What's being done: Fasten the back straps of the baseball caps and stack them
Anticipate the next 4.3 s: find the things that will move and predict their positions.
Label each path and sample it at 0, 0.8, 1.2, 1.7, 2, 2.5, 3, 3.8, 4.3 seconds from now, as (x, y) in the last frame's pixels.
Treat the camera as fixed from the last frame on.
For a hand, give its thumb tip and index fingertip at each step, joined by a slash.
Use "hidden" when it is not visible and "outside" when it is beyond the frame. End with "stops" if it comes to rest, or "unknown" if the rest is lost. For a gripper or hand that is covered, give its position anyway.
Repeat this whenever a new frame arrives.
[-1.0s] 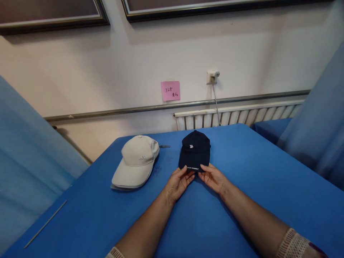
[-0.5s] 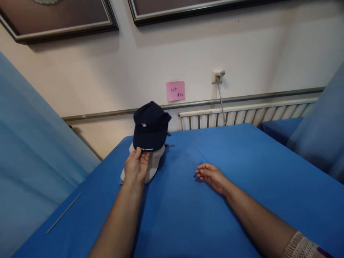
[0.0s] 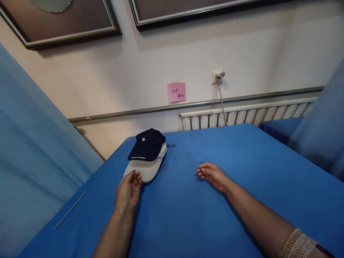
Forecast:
left hand: (135, 173)/(136, 171) (202, 159)/(200, 160) (179, 128)/(189, 138) (176, 129)/(182, 144) (176, 131)/(182, 146) (176, 132)/(182, 146) (187, 157)/(188, 166) (148, 156)/(151, 163) (151, 157)/(153, 161)
right hand: (201, 170)/(200, 168) (215, 147)/(210, 155) (255, 122)/(232, 140) (230, 123)/(223, 139) (228, 126)/(221, 140) (224, 126)/(220, 141) (200, 154)/(201, 160) (200, 178)/(199, 181) (200, 179)/(199, 182)

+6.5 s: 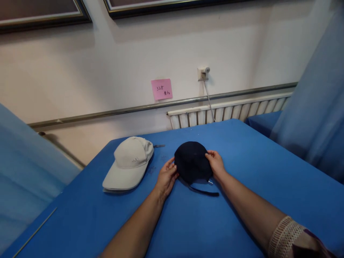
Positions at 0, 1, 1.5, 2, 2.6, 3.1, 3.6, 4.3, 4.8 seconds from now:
navy baseball cap: (193, 163) (188, 160) (188, 160) (187, 160) (187, 159) stops
left hand: (178, 165)/(175, 157) (174, 166)/(177, 162) (184, 173)/(188, 170) (195, 191)/(197, 186) (190, 177)/(192, 176) (173, 164)/(172, 164) (167, 162)/(166, 163) (171, 169)/(174, 166) (179, 177)/(182, 172)
right hand: (206, 153)/(207, 151) (198, 164)/(194, 161) (202, 161)/(197, 159) (199, 165)/(197, 165) (199, 168)/(197, 167) (201, 178)/(195, 173) (198, 177)/(196, 177) (197, 177)/(193, 176) (197, 172)/(196, 172)

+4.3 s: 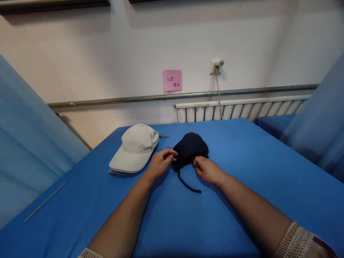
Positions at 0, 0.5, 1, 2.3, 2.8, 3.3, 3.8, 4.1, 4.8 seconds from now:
left hand: (174, 156)/(178, 154) (182, 166)/(185, 162) (197, 183)/(201, 179) (189, 164)/(188, 167) (190, 165)/(189, 168) (192, 168)/(193, 168) (191, 166)/(191, 170) (191, 167)/(191, 169) (191, 171)/(191, 167)
right hand: (199, 168)/(195, 167) (199, 164)/(198, 164) (199, 162)/(200, 160) (198, 161)/(197, 158) (197, 163)/(196, 160) (195, 164)/(195, 161) (196, 168)/(192, 164) stops

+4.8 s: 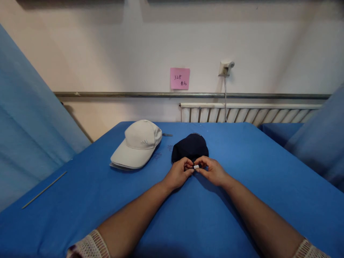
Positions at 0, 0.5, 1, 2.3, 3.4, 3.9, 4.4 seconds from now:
left hand: (193, 171)/(193, 168) (191, 170)/(193, 165) (184, 160)/(186, 157) (192, 166)/(192, 162) (193, 163)/(194, 161) (194, 164)/(191, 159) (195, 162)/(191, 158)
right hand: (197, 170)/(194, 165) (197, 167)/(197, 162) (197, 165)/(199, 161) (209, 150)/(209, 154) (202, 160)/(200, 162) (198, 161)/(199, 162) (197, 163)/(197, 164)

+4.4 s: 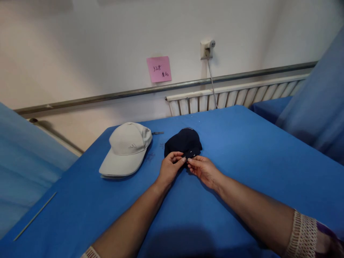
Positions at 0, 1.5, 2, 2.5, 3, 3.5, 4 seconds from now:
left hand: (187, 159)/(183, 155) (180, 157)/(182, 153) (183, 161)/(188, 157) (189, 162)/(188, 156) (186, 158)/(187, 162) (189, 160)/(187, 164) (189, 163)/(188, 159)
right hand: (188, 160)/(190, 161) (190, 155)/(191, 158) (192, 156)/(196, 158) stops

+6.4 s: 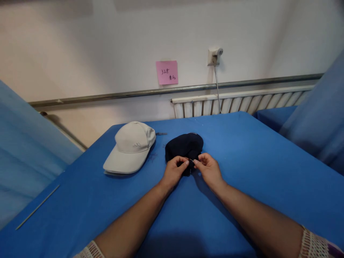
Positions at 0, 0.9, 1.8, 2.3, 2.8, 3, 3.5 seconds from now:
left hand: (190, 162)/(188, 164) (193, 169)/(192, 161) (190, 166)/(193, 160) (191, 167)/(195, 164) (192, 168)/(198, 160) (193, 169)/(198, 162) (192, 170)/(196, 157)
right hand: (194, 160)/(198, 160) (196, 158)/(200, 158) (197, 155)/(195, 163) (198, 155)/(201, 160) (197, 160)/(201, 161) (201, 153)/(198, 158) (199, 155)/(199, 158)

